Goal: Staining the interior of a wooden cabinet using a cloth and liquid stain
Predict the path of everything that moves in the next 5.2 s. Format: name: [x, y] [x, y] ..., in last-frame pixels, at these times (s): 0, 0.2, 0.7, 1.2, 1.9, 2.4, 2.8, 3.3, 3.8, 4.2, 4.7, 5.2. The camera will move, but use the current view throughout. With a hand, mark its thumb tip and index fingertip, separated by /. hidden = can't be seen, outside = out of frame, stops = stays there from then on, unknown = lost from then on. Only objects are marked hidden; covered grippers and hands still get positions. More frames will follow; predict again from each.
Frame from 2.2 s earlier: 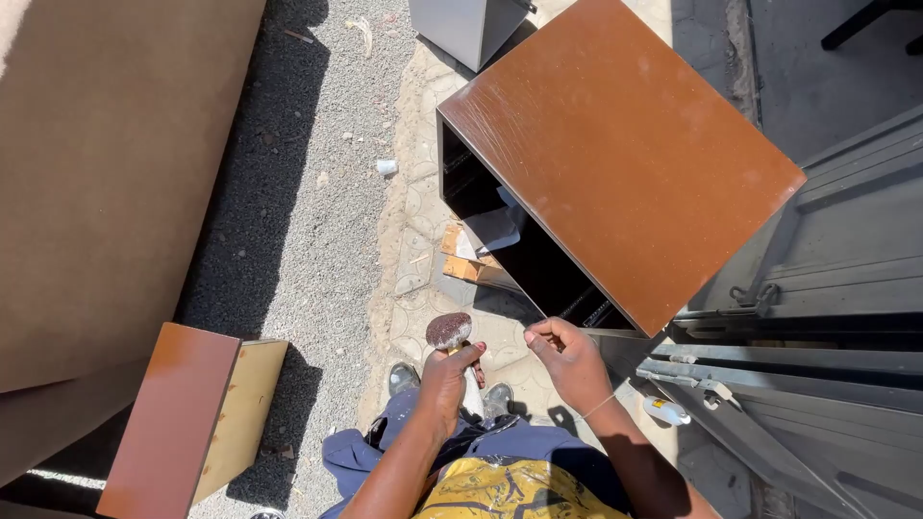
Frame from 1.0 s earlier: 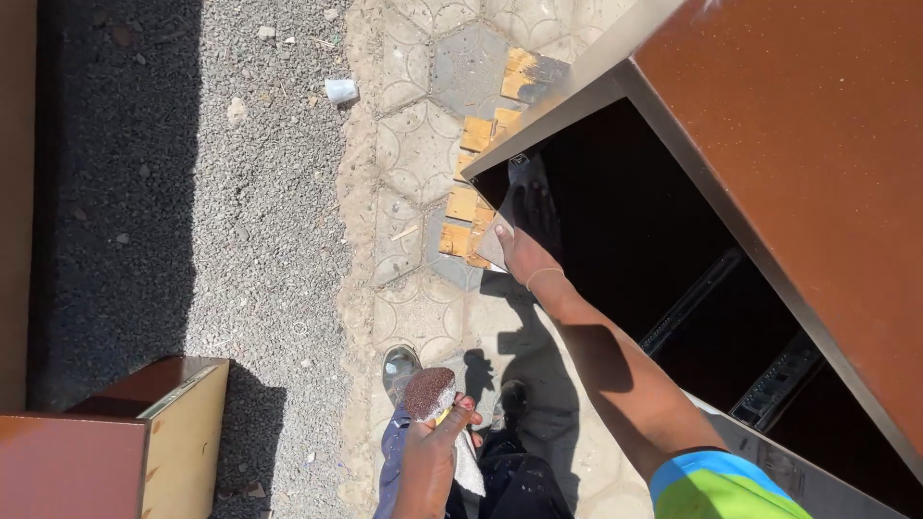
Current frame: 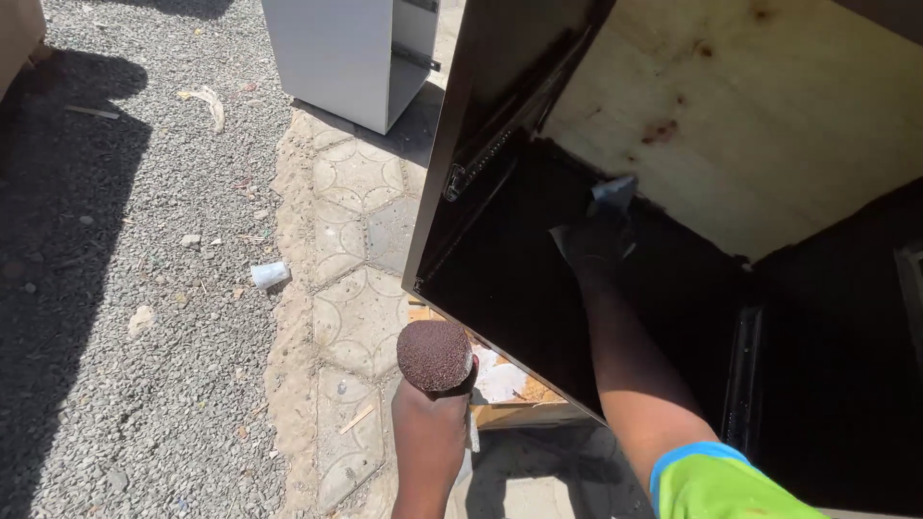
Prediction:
stain-soaked cloth pad: [436, 358] [444, 344] [436, 335] [474, 339] [538, 301] [511, 303] [463, 297] [330, 326] [320, 346] [242, 377] [183, 397] [153, 481]
torn white-grey sheet: [598, 219] [525, 188] [654, 269] [701, 264] [722, 378] [680, 301] [660, 303] [474, 240] [580, 210] [476, 306] [421, 248] [418, 403]
left hand: [472, 363]/[467, 381] [485, 348]/[479, 353] [487, 337]/[477, 348] [519, 354]/[512, 369] [573, 318]/[567, 326] [553, 320]/[546, 322] [506, 315]/[490, 312] [388, 318]/[380, 322] [379, 331]/[376, 336] [308, 335]/[314, 348] [252, 349]/[249, 362] [209, 428]/[204, 438]
right hand: [565, 214]/[599, 206] [508, 195]/[510, 171] [624, 271]/[664, 264] [687, 263]/[728, 269] [709, 425]/[766, 390] [635, 299]/[673, 289] [717, 326]/[709, 306] [412, 316]/[446, 318] [605, 205]/[602, 187] [509, 286]/[507, 298] [459, 293]/[450, 289] [435, 422]/[439, 419]

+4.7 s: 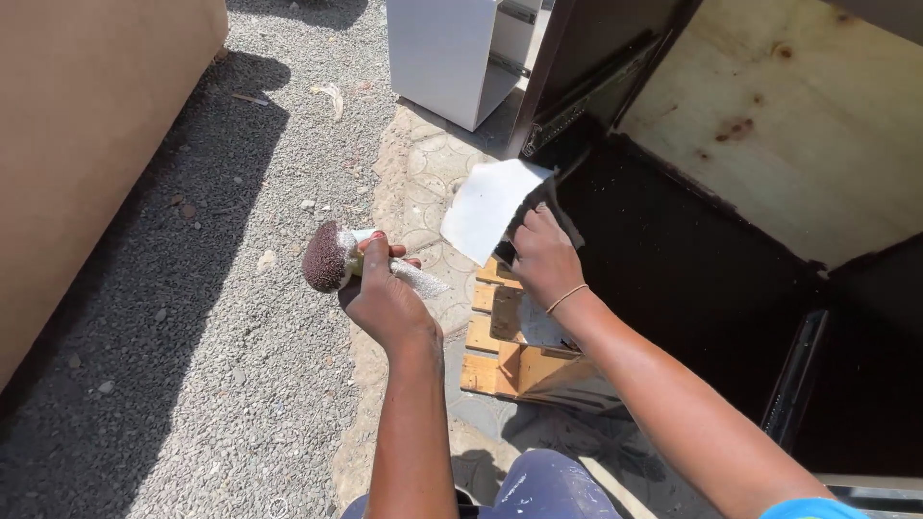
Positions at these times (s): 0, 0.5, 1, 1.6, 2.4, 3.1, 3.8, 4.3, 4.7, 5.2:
stain-soaked cloth pad: [337, 259] [304, 323] outside hidden hidden hidden hidden hidden outside outside
torn white-grey sheet: [498, 206] [486, 334] outside outside outside outside outside outside outside outside
left hand: [380, 238]/[378, 246] [339, 299]/[335, 305] outside unknown
right hand: [525, 244]/[517, 241] [492, 337]/[495, 339] outside outside outside unknown

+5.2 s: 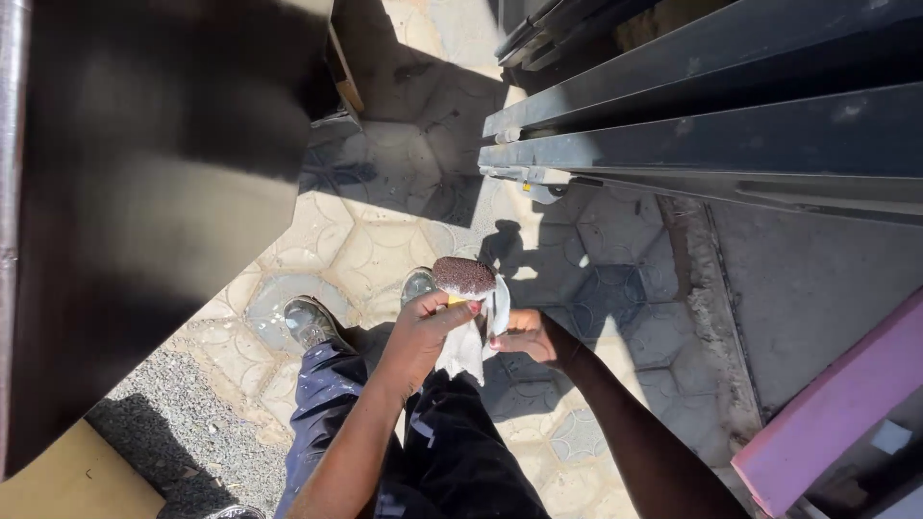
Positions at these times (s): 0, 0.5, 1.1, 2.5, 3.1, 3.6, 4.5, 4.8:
stain-soaked cloth pad: [463, 287] [485, 277] [483, 288] outside hidden hidden hidden hidden
torn white-grey sheet: [499, 306] [545, 232] [508, 212] stops
left hand: [478, 305]/[461, 321] [491, 291]/[483, 302] [490, 304]/[459, 311] outside outside unknown
right hand: [503, 324]/[506, 300] [559, 229]/[555, 221] [568, 212]/[583, 201] outside unknown

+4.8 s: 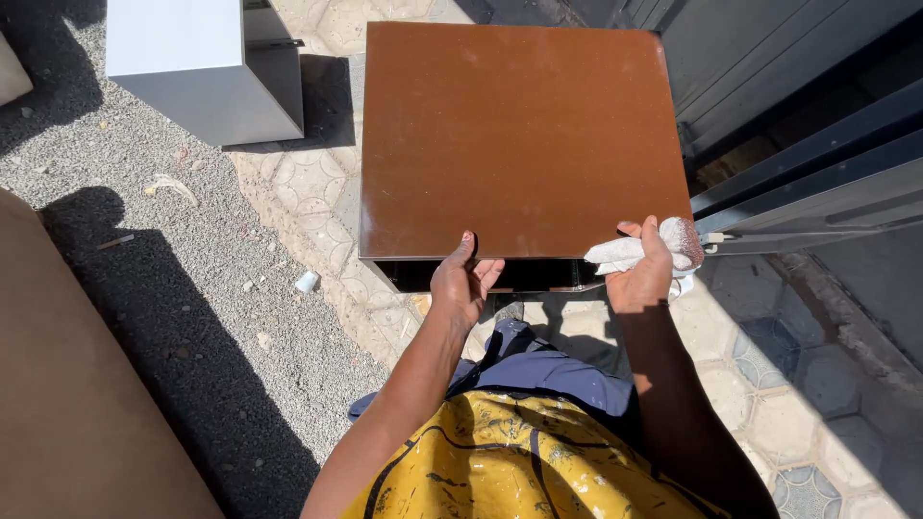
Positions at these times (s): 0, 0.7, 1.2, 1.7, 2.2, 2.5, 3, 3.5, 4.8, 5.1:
brown wooden cabinet: [522, 151] [548, 167] [553, 154] [551, 148] [552, 145] [560, 151] [549, 153] [536, 168] [565, 113] [585, 91]
stain-soaked cloth pad: [663, 248] [718, 232] [734, 225] [706, 282] [695, 270] [697, 266] [653, 261] [656, 261] [705, 241] [707, 219]
left hand: [469, 237]/[474, 239] [605, 264]/[610, 281] [671, 134]/[667, 148] [660, 168]/[662, 153] [681, 203]/[690, 183] [703, 200]/[715, 174] [723, 171]/[729, 145] [720, 83]/[697, 48] outside outside
right hand: [656, 216]/[624, 226] [703, 213]/[683, 221] [720, 206]/[694, 212] [710, 257]/[688, 252] [680, 242]/[669, 243] [681, 234]/[670, 237] [646, 237]/[646, 242] [651, 221]/[655, 247] [709, 208]/[678, 207] [713, 183]/[683, 184]

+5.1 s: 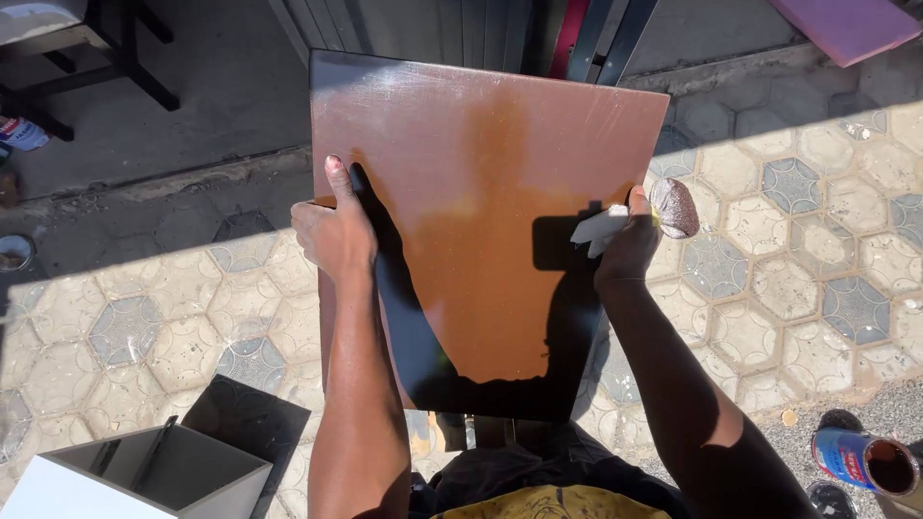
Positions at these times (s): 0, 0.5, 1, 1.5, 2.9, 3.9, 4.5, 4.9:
brown wooden cabinet: [479, 238] [486, 266] [466, 285] [421, 285] [439, 335] [525, 355] stops
stain-soaked cloth pad: [663, 212] [656, 234] [694, 294] [727, 272] outside [862, 507] outside outside
left hand: [334, 161]/[320, 206] [327, 219]/[323, 256] [332, 298]/[321, 320] [754, 383]/[632, 360] outside outside outside outside
right hand: [635, 191]/[612, 208] [635, 216]/[610, 232] [674, 264]/[649, 286] [740, 253]/[668, 274] outside outside/[881, 504] outside outside

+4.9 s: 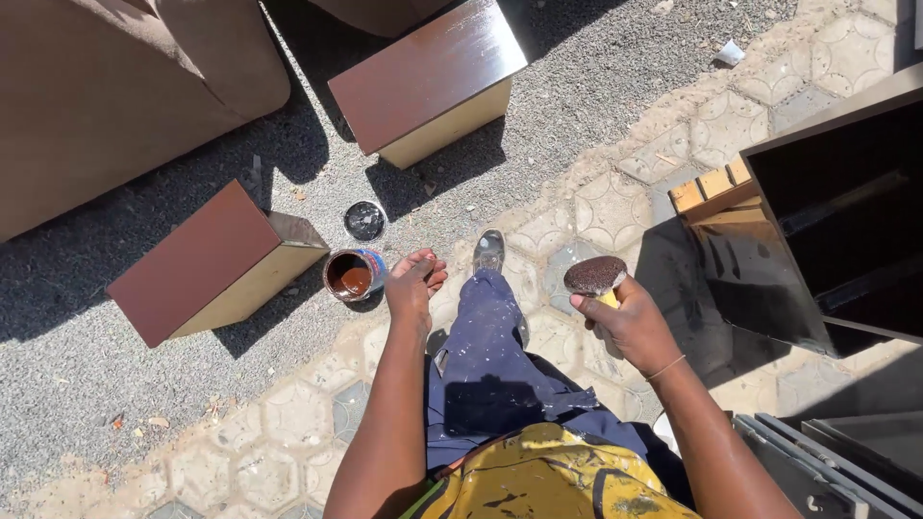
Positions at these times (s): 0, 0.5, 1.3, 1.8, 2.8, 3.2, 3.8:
stain-soaked cloth pad: [596, 280] [442, 319] [374, 262] [476, 268] [686, 348] [707, 324] [713, 329]
open can of brown stain: [353, 274] [353, 274] [365, 276] [440, 266] [644, 314] [674, 293] [674, 296]
left hand: [431, 256]/[430, 252] [342, 332]/[348, 333] [333, 285]/[338, 290] [397, 260]/[400, 262] [653, 283]/[629, 286] [694, 261]/[673, 265] [704, 255]/[690, 254]
right hand: [571, 299]/[587, 295] [444, 333]/[453, 337] [354, 264]/[375, 271] [464, 264]/[469, 267] [681, 338]/[672, 338] [701, 314]/[688, 315] [703, 328]/[709, 343]

